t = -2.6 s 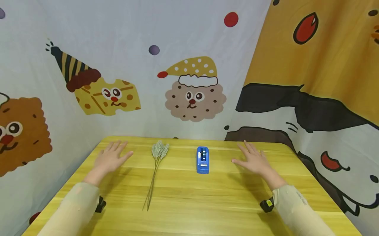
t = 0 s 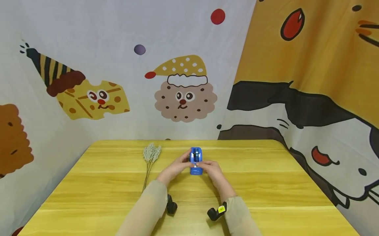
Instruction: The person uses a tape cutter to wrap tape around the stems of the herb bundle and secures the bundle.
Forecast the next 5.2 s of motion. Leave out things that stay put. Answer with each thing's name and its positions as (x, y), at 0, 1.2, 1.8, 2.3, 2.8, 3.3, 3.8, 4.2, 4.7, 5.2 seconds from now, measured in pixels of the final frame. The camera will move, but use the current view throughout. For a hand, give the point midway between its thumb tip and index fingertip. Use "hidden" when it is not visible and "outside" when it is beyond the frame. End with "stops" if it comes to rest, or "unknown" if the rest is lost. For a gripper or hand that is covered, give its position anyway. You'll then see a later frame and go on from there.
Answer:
strip of clear tape: hidden hidden (196, 165) (196, 167) (197, 169) (197, 170) (197, 172) (197, 172) (197, 175) (197, 177)
right hand: (198, 164) (197, 163) (197, 167) (197, 172) (197, 174) (198, 177) (199, 180) (198, 181) (199, 185) (198, 187)

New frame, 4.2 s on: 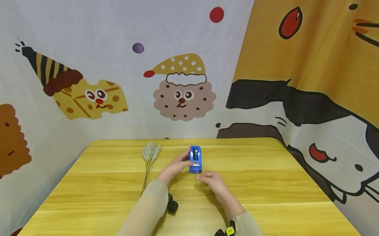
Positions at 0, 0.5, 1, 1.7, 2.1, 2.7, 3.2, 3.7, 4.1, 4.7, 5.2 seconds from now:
strip of clear tape: (197, 171) (197, 173) (197, 175) (197, 177) (198, 179) stops
right hand: (198, 180) (199, 183) (198, 185) (199, 190) (199, 193) (199, 195) stops

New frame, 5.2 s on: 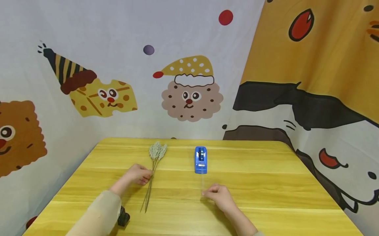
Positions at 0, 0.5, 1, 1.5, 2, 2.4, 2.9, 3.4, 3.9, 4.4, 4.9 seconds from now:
dried herb bundle: (153, 168) (153, 168) (153, 168) (152, 166) (154, 150) (166, 145) (176, 154) (187, 193) (195, 209) (203, 195) (203, 183)
left hand: (152, 176) (153, 178) (151, 179) (152, 174) (152, 160) (158, 155) (163, 165) (173, 190) (180, 203) (192, 198) (198, 188)
right hand: (204, 196) (204, 195) (203, 196) (204, 196) (204, 195) (204, 195) (204, 193) (205, 190) (206, 187) stops

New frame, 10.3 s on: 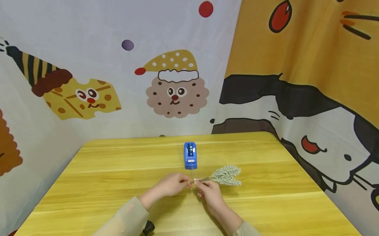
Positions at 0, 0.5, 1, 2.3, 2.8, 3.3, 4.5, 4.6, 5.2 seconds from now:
right hand: (194, 183) (194, 192) (206, 168) (201, 188) (201, 187) (201, 186) (200, 184) stops

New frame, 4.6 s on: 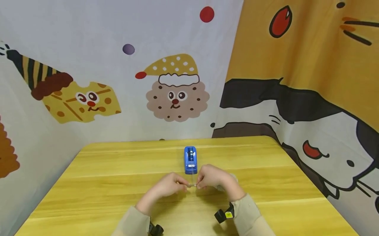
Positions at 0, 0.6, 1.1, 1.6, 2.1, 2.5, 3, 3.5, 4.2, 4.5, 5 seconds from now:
right hand: (200, 189) (199, 188) (199, 186) (200, 186) (199, 184) (200, 178) (202, 184) stops

